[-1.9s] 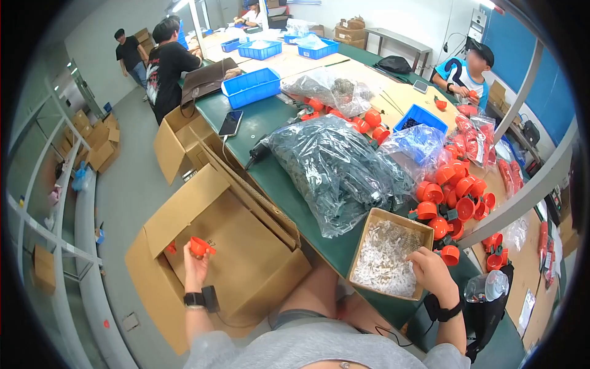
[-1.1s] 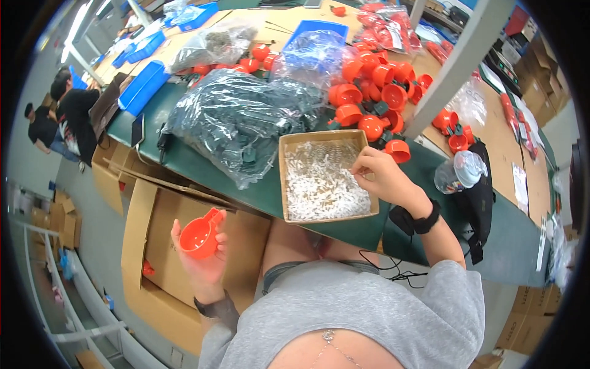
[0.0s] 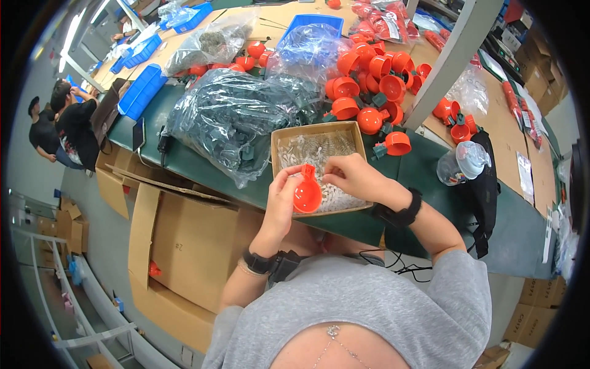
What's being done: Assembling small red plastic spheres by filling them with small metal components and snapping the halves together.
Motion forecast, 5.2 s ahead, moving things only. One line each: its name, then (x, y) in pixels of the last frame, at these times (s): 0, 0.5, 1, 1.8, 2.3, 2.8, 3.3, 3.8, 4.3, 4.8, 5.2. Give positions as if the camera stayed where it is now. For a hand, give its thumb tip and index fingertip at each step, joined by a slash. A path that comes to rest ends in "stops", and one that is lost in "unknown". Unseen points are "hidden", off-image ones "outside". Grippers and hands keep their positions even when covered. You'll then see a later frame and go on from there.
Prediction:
dark green plastic connector: hidden hidden hidden hidden hidden hidden hidden hidden (246, 130) (308, 129) (321, 166)
left hand: (297, 174)/(303, 167) (308, 181)/(311, 173) (300, 185)/(308, 175) (304, 180)/(308, 174) (298, 170)/(308, 160) (297, 178)/(308, 166) (294, 176)/(308, 164) (287, 177)/(303, 168) (297, 176)/(309, 163) (281, 174)/(305, 173) (287, 172)/(311, 174)
right hand: (326, 180)/(329, 176) (325, 177)/(330, 176) (314, 180)/(326, 173) (327, 182)/(324, 174) (322, 171)/(322, 159) (316, 175)/(318, 167) (315, 172)/(315, 162) (263, 148)/(251, 145) (267, 155)/(256, 146) (316, 138)/(301, 122) (334, 174)/(314, 160)

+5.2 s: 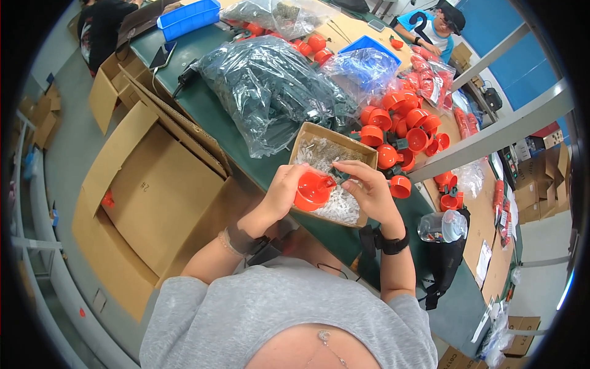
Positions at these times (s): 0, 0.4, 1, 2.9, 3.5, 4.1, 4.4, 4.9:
red plastic cup: (108, 198) (108, 198) (108, 198) hidden (144, 199) (198, 193) (259, 203) (326, 197)
dark green plastic connector: (339, 173) (337, 177) (334, 192) hidden hidden hidden hidden hidden
left hand: (305, 164)/(324, 177) (307, 165)/(324, 177) (297, 167)/(312, 178) (113, 195)/(110, 198) (135, 208)/(138, 199) (174, 184)/(198, 176) (243, 184)/(258, 180) (320, 186)/(324, 171)
right hand: (345, 186)/(336, 166) (343, 186)/(333, 168) (327, 202)/(321, 182) (331, 186)/(330, 176) (329, 202)/(330, 198) (343, 199)/(344, 191) (345, 202)/(345, 195) (334, 186)/(334, 182)

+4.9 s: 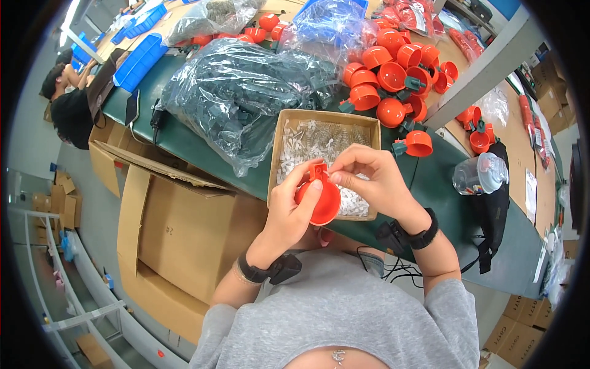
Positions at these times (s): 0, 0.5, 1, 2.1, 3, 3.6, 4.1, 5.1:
red plastic cup: (321, 200) (323, 198) (325, 198) (315, 200) (318, 197) (317, 210) (314, 212) (306, 208)
left hand: (317, 183)/(319, 162) (323, 184)/(325, 166) (326, 186)/(318, 164) (307, 171)/(316, 163) (308, 170)/(316, 160) (320, 165)/(327, 169) (317, 164)/(326, 175) (317, 168)/(324, 159)
right hand: (334, 178)/(332, 173) (335, 176)/(334, 170) (330, 175)/(331, 165) (357, 165)/(353, 157) (346, 167)/(342, 161) (328, 167)/(325, 162) (332, 164)/(329, 161) (342, 159)/(337, 152)

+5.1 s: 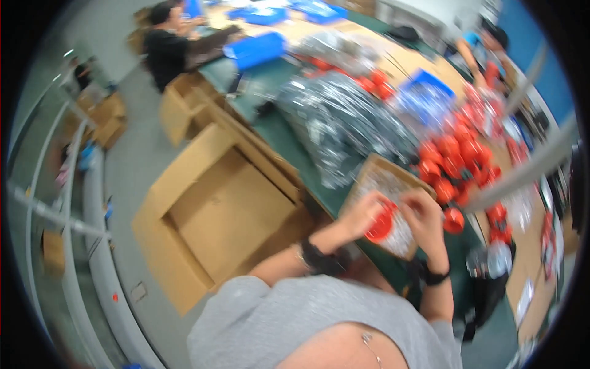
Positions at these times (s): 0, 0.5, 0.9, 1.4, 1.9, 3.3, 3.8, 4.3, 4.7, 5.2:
red plastic cup: (379, 224) (382, 219) (395, 220) (354, 220) (361, 219) (374, 217) (372, 217) (370, 217) (377, 213) (378, 208)
dark green plastic connector: hidden hidden hidden (356, 139) (356, 141) (404, 203) (403, 207) (396, 215) (402, 214) (401, 213)
left hand: (382, 207)/(389, 203) (384, 202)/(388, 198) (392, 205)/(396, 200) (352, 202)/(365, 194) (356, 205)/(366, 198) (378, 191)/(390, 205) unknown
right hand: (405, 206)/(405, 200) (400, 207)/(400, 199) (404, 208)/(402, 200) (366, 159)/(361, 150) (357, 151)/(356, 146) (404, 217)/(402, 194) (403, 218)/(400, 197) (398, 223)/(390, 206) (396, 225)/(394, 206) (400, 222)/(397, 207)

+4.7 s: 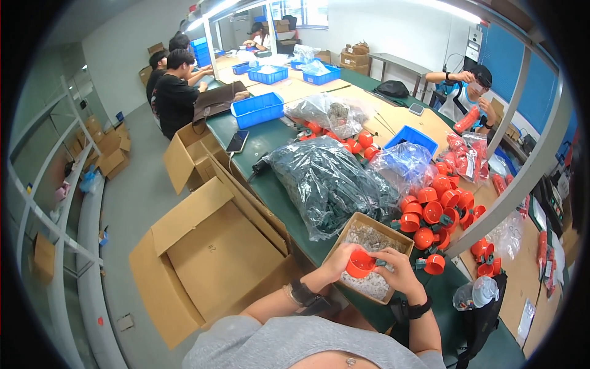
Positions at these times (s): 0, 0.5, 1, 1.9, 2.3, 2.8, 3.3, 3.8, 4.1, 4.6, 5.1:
red plastic cup: (360, 263) (360, 258) (358, 255) (428, 177) stops
red plastic cup: hidden hidden hidden hidden hidden (210, 227) (229, 246) (345, 272) (366, 243) (368, 266) (367, 272)
left hand: (356, 246)/(366, 253) (373, 261)/(370, 253) (368, 263)/(369, 245) (206, 235)/(196, 233) (218, 214)/(212, 210) (214, 231)/(206, 227) (211, 233)/(232, 229) (337, 266)/(350, 263) (358, 232)/(369, 231) (368, 250)/(373, 253) (370, 254)/(377, 255)
right hand: (374, 272)/(371, 255) (378, 269)/(374, 255) (378, 264)/(372, 252) (380, 271)/(378, 261) (380, 272)/(382, 265) (383, 276)/(386, 269) (383, 268)/(386, 263) (375, 275)/(375, 272) (376, 279)/(375, 278) (383, 275)/(382, 272) (387, 260)/(388, 257)

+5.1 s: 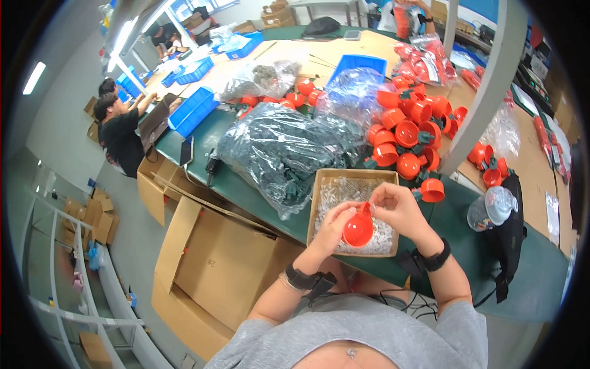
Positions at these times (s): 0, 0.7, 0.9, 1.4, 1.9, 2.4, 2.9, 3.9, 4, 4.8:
red plastic cup: (358, 228) (354, 224) (354, 225) (355, 225) (355, 226) (355, 227) (332, 223) (327, 222) (323, 220) (338, 236)
left hand: (352, 208)/(362, 205) (347, 204)/(357, 199) (349, 206)/(359, 200) (348, 205)/(358, 200) (350, 206)/(360, 201) (350, 208)/(360, 202) (331, 200)/(336, 197) (317, 202)/(331, 198) (314, 202)/(327, 197) (337, 215)/(346, 197)
right hand: (373, 208)/(373, 204) (371, 203)/(373, 211) (370, 205)/(372, 213) (370, 206)/(373, 211) (371, 208)/(375, 210) (371, 207)/(375, 206) (381, 181)/(377, 176) (364, 209)/(366, 206) (366, 211)/(368, 208) (359, 206)/(357, 202)

